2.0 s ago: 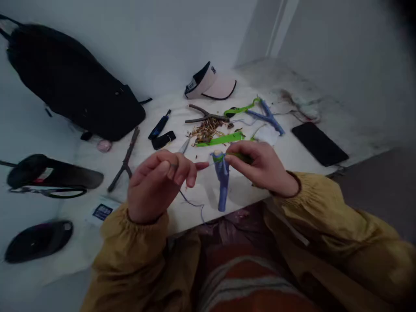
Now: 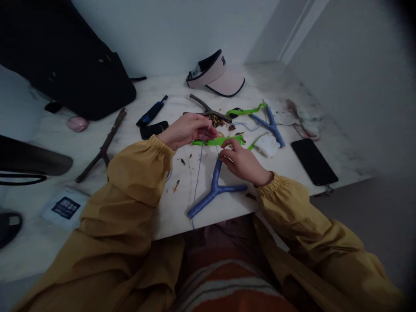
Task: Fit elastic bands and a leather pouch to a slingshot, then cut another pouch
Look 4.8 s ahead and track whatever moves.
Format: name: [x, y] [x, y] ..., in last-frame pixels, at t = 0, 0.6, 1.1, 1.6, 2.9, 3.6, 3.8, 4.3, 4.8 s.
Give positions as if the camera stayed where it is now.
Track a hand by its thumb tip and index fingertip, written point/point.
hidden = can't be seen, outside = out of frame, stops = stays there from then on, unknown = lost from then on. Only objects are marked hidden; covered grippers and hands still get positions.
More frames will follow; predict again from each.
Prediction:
left hand: [214, 123]/[213, 130] [224, 157]/[221, 164] [226, 156]/[224, 158] [223, 153]/[223, 155] [226, 161]/[225, 159] [227, 156]/[225, 160] [227, 155]/[223, 158] stops
right hand: [222, 158]/[219, 158] [225, 160]/[224, 161] [228, 160]/[226, 161] [230, 159]/[228, 161] [224, 158]/[224, 160] [224, 158]/[220, 152] [224, 158]/[224, 158] [224, 158]/[222, 155] [224, 158]/[223, 161]

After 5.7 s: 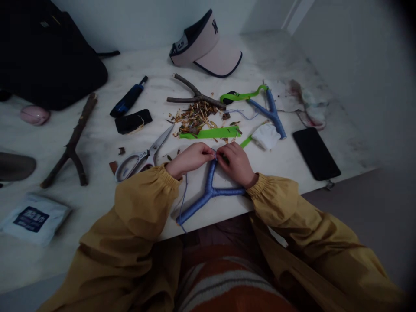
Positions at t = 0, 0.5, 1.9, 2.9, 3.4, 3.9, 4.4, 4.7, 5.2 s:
left hand: [215, 157]/[214, 161] [214, 156]/[217, 153] [214, 156]/[214, 158] [214, 161]/[214, 159] [216, 157]/[215, 158] [217, 154]/[217, 158] [217, 150]/[216, 152] [218, 159]/[218, 159] [218, 162]/[216, 166]
right hand: [217, 155]/[215, 157] [217, 155]/[215, 156] [217, 155]/[216, 157] [217, 155]/[214, 156] [217, 155]/[215, 156] [217, 155]/[216, 156] [218, 154]/[216, 156] [219, 154]/[216, 156] [224, 147]/[221, 149]

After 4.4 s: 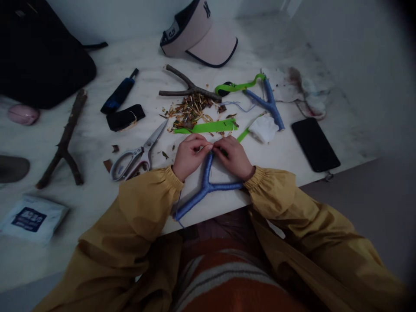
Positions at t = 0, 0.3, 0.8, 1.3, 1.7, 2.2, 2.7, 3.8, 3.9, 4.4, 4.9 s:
blue yarn-wrapped slingshot with green band: [206, 187] [206, 187] [206, 188] [205, 187] [207, 184] [207, 184] [207, 186] [190, 217] [182, 221] [203, 205] [219, 185]
left hand: [212, 145]/[211, 147] [213, 154]/[213, 154] [213, 157]/[212, 161] [212, 156]/[211, 162] [210, 149]/[210, 146] [215, 152]/[219, 152] [217, 154]/[216, 158] [196, 166]/[197, 162] [196, 169]/[198, 163] [209, 178]/[219, 175] [216, 167]/[217, 171]
right hand: [213, 149]/[211, 151] [214, 148]/[212, 151] [219, 141]/[217, 144] [219, 137]/[217, 141] [226, 139]/[229, 131] [220, 150]/[218, 151] [221, 154]/[217, 159] [199, 154]/[199, 151] [196, 153]/[198, 152] [208, 151]/[211, 154] [230, 138]/[229, 141]

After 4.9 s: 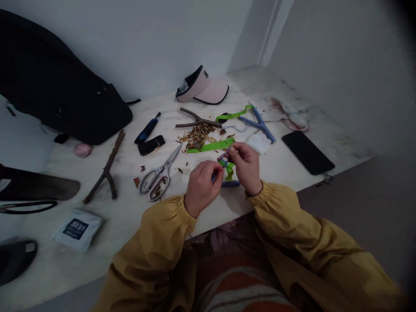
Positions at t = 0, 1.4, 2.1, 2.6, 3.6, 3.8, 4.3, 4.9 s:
blue yarn-wrapped slingshot with green band: [224, 184] [208, 196] [210, 200] [213, 201] [214, 196] stops
left hand: [221, 171]/[222, 173] [224, 160]/[218, 165] [226, 165]/[221, 170] [225, 164]/[225, 170] [228, 161]/[222, 156] [225, 158]/[219, 152] [226, 169]/[226, 169] [227, 166]/[227, 166]
right hand: [228, 148]/[229, 151] [223, 145]/[226, 150] [215, 154]/[217, 156] [221, 163]/[221, 158] [222, 168]/[225, 169] [223, 166]/[225, 170] [224, 165]/[227, 167] [227, 163]/[229, 162]

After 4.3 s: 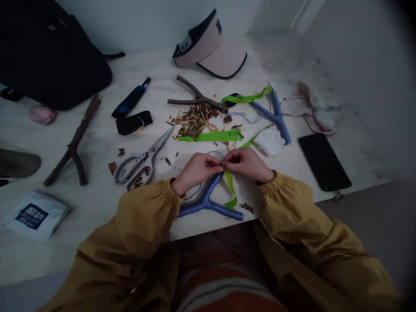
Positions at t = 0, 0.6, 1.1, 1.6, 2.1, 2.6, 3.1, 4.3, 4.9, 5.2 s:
blue yarn-wrapped slingshot with green band: [205, 203] [207, 202] [207, 199] [206, 200] [207, 205] [207, 198] [207, 197] [208, 195] stops
left hand: [224, 169]/[223, 169] [226, 166]/[226, 166] [226, 160]/[222, 158] [227, 159]/[225, 159] [228, 168]/[225, 169] [224, 157]/[221, 159] [225, 158]/[220, 158] [222, 161]/[218, 161] [220, 159]/[221, 165] [218, 156]/[219, 162]
right hand: [222, 165]/[225, 167] [227, 165]/[228, 162] [228, 155]/[229, 153] [228, 144]/[230, 146] [215, 146]/[217, 149] [221, 160]/[223, 159] [222, 156]/[223, 159] [222, 158]/[220, 158] [223, 156]/[219, 159] [223, 154]/[222, 156]

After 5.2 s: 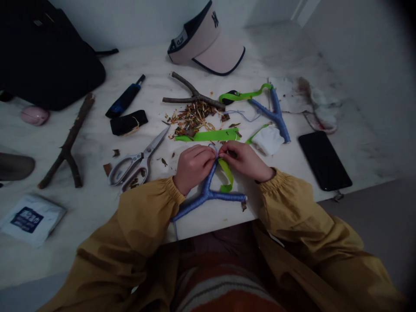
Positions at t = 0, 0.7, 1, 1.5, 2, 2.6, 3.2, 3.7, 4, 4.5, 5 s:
left hand: [215, 157]/[216, 163] [210, 160]/[209, 165] [208, 161]/[206, 166] [220, 156]/[218, 158] [217, 147]/[214, 148] [213, 146]/[208, 149] [207, 143]/[201, 127] [218, 153]/[222, 152] [216, 155]/[218, 158] [217, 160]/[218, 161] [209, 152]/[206, 152]
right hand: [220, 155]/[219, 157] [225, 156]/[225, 158] [225, 158]/[226, 160] [217, 150]/[215, 150] [212, 158]/[213, 152] [217, 157]/[216, 151] [220, 155]/[220, 152] [220, 154]/[217, 155] [222, 163]/[215, 163] [219, 162]/[213, 161] [220, 152]/[222, 129]

